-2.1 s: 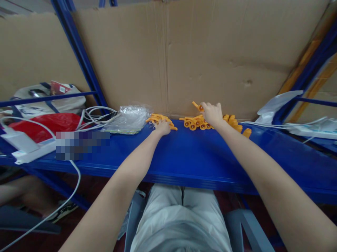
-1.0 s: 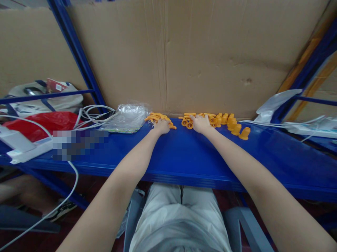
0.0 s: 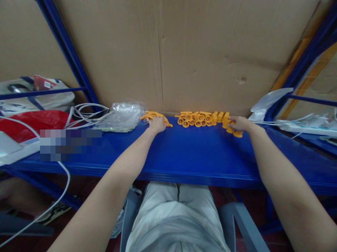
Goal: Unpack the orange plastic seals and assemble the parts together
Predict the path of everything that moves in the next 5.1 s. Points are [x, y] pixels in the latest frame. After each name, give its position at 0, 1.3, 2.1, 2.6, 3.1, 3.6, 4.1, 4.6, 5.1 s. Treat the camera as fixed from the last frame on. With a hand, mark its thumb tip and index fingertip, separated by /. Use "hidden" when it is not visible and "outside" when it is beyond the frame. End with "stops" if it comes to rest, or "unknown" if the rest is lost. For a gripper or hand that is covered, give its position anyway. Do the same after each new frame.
orange bell-shaped plastic sleeve: [226, 123] [211, 125] [202, 129] [200, 130] [198, 129] [197, 129] [201, 127] stops
orange T-handle with metal screw: [160, 120] [168, 111] [167, 120] [171, 128] [174, 132] [174, 133] [182, 131] [181, 129] [180, 129]
left hand: [166, 124]/[164, 120] [168, 116]/[167, 104] [169, 122]/[167, 113] [170, 126]/[170, 123] [170, 126]/[173, 123] [169, 132]/[175, 129] [177, 133]/[178, 132] [176, 131]/[175, 129] [175, 130]/[174, 128]
right hand: [228, 125]/[226, 119] [213, 122]/[212, 122] [202, 129]/[201, 127] [199, 125]/[198, 127] [196, 130]/[196, 124] [194, 133]/[196, 130] [200, 130]/[197, 125] stops

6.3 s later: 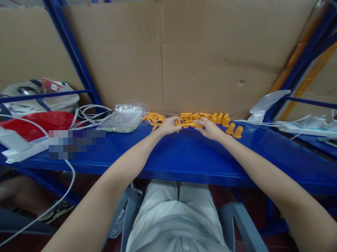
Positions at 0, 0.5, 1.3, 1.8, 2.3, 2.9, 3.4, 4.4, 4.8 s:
orange bell-shaped plastic sleeve: [196, 125] [196, 123] [196, 124] [195, 124] [196, 124] [195, 124] [209, 103] [198, 114] [198, 117]
orange T-handle with metal screw: [181, 124] [181, 124] [181, 124] [181, 124] [181, 124] [181, 123] [199, 104] [187, 114] [187, 116]
orange T-handle with metal screw: hidden hidden hidden hidden hidden hidden hidden [169, 122] [168, 112]
left hand: [180, 128]/[180, 125] [178, 128]/[180, 124] [178, 127]/[179, 124] [179, 127]/[179, 123] [179, 127]/[180, 123] [179, 126]/[179, 123] [169, 124]/[170, 121] [164, 124]/[169, 121] [168, 115]/[168, 108]
right hand: [195, 127]/[189, 122] [197, 126]/[195, 119] [195, 123]/[195, 123] [197, 116]/[197, 129] [195, 119]/[198, 129] [195, 118]/[196, 125] [206, 106]/[209, 101] [195, 122]/[193, 118] [204, 120]/[204, 114]

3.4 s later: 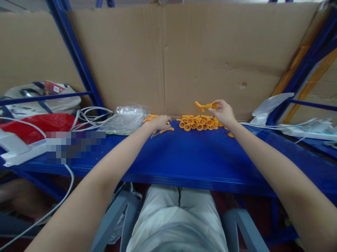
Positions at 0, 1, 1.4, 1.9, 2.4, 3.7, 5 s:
orange bell-shaped plastic sleeve: [212, 106] [200, 117] stops
orange T-handle with metal screw: [201, 106] [189, 117] stops
orange T-handle with metal screw: hidden [170, 124] [170, 114] [171, 127] [177, 135] [178, 132] [180, 131]
orange bell-shaped plastic sleeve: [231, 134] [231, 134] [231, 134] hidden hidden [203, 129] [198, 131]
left hand: [170, 126]/[171, 123] [165, 127]/[171, 123] [169, 117]/[169, 111] [173, 125]/[168, 129] [175, 133]/[172, 131] [178, 134]/[175, 131] [182, 133]/[179, 130]
right hand: [208, 109]/[211, 103] [197, 124]/[194, 120] [206, 122]/[206, 117] unknown

